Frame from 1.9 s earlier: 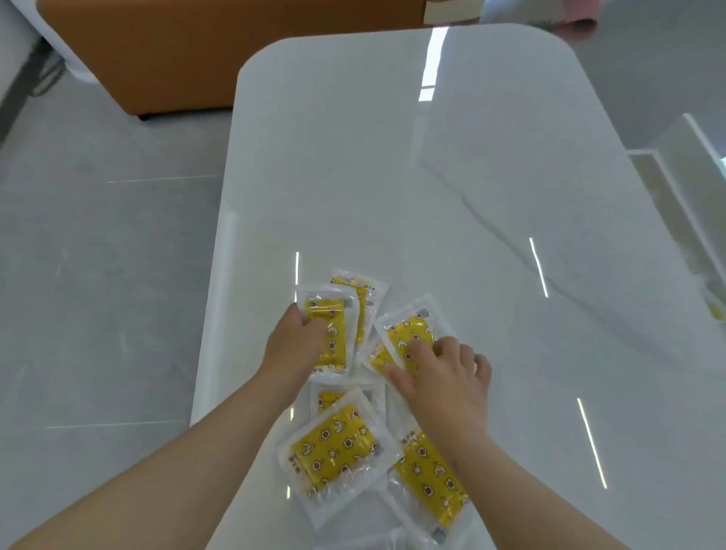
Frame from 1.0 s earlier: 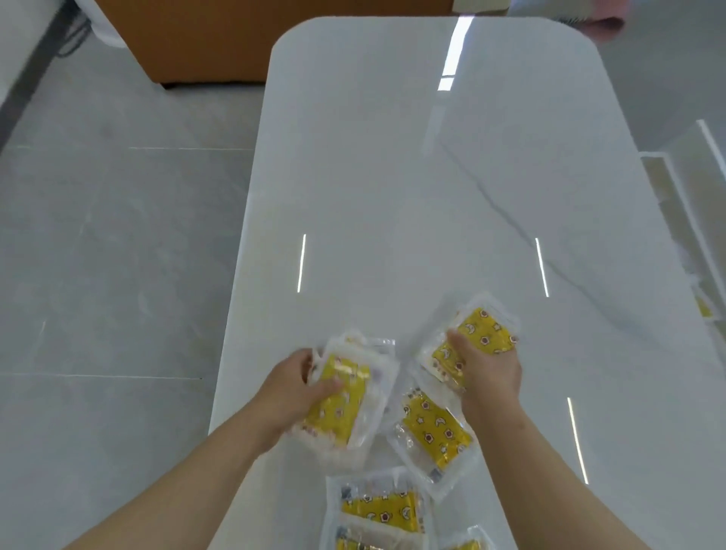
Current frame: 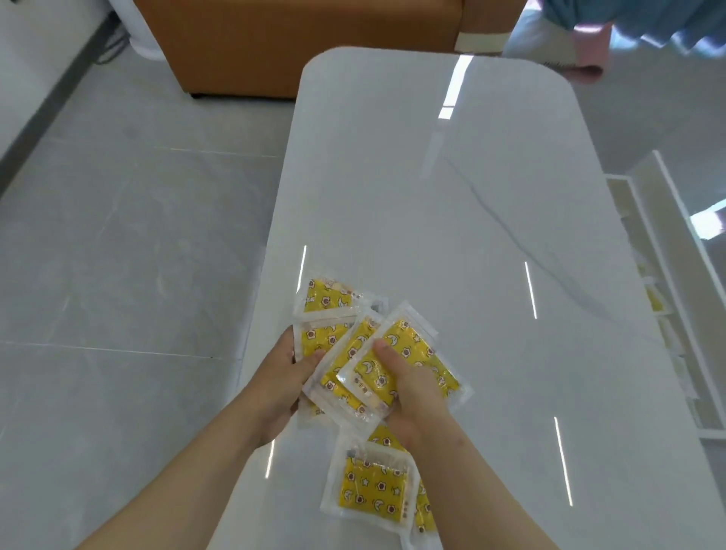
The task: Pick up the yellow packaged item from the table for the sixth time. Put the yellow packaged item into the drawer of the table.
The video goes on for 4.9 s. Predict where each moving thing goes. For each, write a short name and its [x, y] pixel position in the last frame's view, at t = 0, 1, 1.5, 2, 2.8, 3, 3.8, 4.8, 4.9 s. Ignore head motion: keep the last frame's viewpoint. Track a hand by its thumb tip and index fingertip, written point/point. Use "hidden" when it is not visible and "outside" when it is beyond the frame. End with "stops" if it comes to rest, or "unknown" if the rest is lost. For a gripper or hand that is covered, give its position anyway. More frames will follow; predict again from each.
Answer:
bunch of yellow packets: [329, 340] hidden hidden outside outside outside [652, 220] [641, 232] [641, 233]
yellow packet with clear edges: [402, 363] hidden hidden outside outside outside [618, 186] [612, 187] [612, 187]
left hand: [327, 347]/[330, 321] outside outside outside outside outside [649, 225]/[639, 235] [629, 239]/[620, 242] [626, 242]/[618, 247]

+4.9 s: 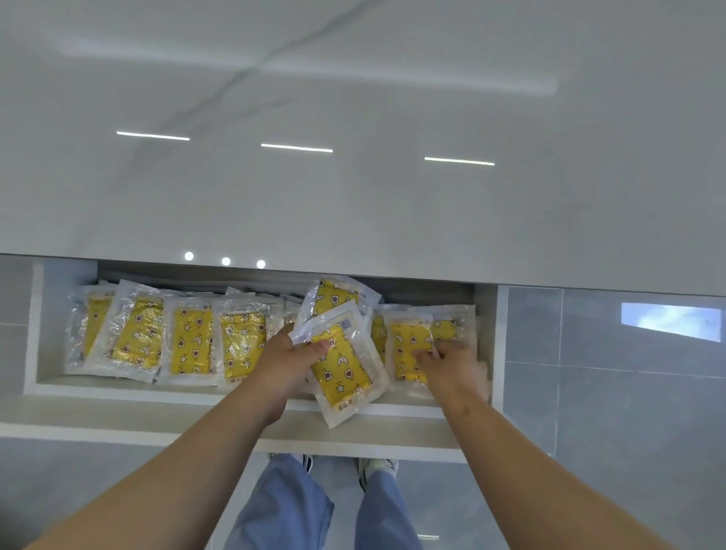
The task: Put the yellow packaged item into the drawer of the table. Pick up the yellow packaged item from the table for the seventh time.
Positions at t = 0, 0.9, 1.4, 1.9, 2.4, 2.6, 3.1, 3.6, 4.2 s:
bunch of yellow packets: [339, 358] [315, 335] [314, 345] [294, 344] [285, 356] [285, 356] hidden hidden hidden
left hand: [330, 336]/[324, 323] [292, 339]/[285, 344] [305, 363]/[302, 312] [281, 310]/[285, 292] [313, 349]/[319, 287] [312, 354]/[317, 290] [234, 248]/[258, 171] unknown
right hand: [422, 350]/[425, 348] [383, 344]/[379, 336] [333, 335]/[343, 288] [364, 319]/[341, 290] [362, 361]/[363, 295] [367, 360]/[377, 294] [362, 312]/[392, 267] unknown

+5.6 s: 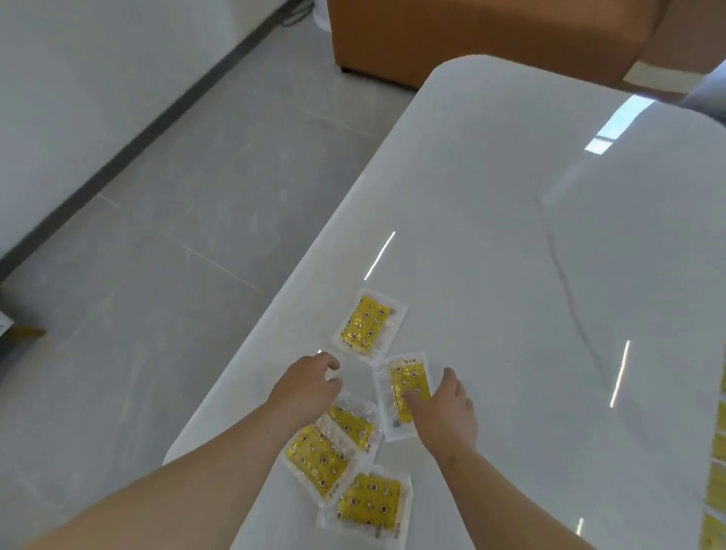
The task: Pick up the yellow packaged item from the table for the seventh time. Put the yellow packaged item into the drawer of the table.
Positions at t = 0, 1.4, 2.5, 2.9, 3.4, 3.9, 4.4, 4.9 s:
small stack of yellow packets: [331, 448] [346, 440] outside outside hidden outside outside outside
yellow packets with clear edges: [408, 391] [362, 497] outside hidden hidden hidden outside outside
left hand: [337, 372]/[337, 357] [338, 457]/[356, 387] outside unknown
right hand: [410, 388]/[448, 367] outside/[371, 460] outside unknown

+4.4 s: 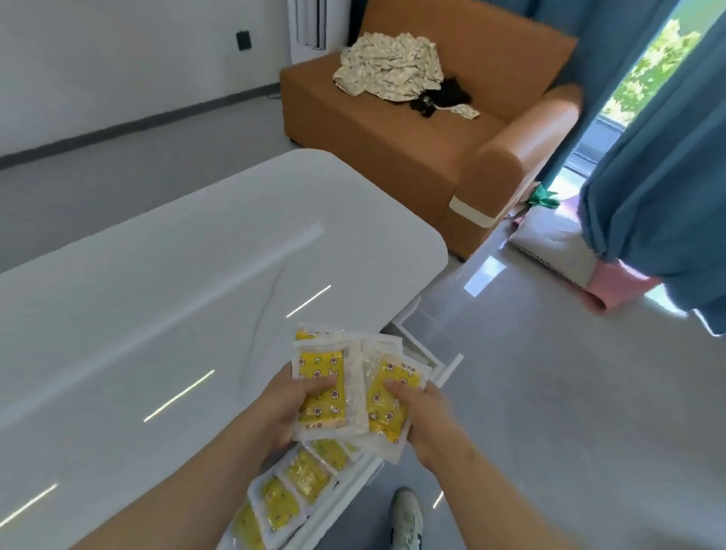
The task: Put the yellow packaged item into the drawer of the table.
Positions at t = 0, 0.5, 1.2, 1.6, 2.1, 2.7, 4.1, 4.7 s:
small stack of yellow packets: [326, 388] [329, 417] [300, 460] [297, 453] [300, 456] [302, 464] [318, 460] [323, 462]
yellow packets with clear edges: [389, 399] [387, 387] [358, 418] [361, 422] [352, 449] stops
left hand: [339, 379]/[335, 365] [339, 402]/[322, 393] [307, 448]/[293, 445] [302, 442]/[291, 438] [305, 447]/[294, 441] [281, 469]/[260, 459] [322, 444]/[299, 427] [336, 434]/[318, 416]
right hand: [383, 384]/[384, 374] [373, 384]/[367, 376] [347, 412]/[347, 404] [351, 402]/[347, 398] [317, 417]/[313, 383] [304, 435]/[304, 435] [351, 385]/[347, 362] [366, 373]/[368, 358]

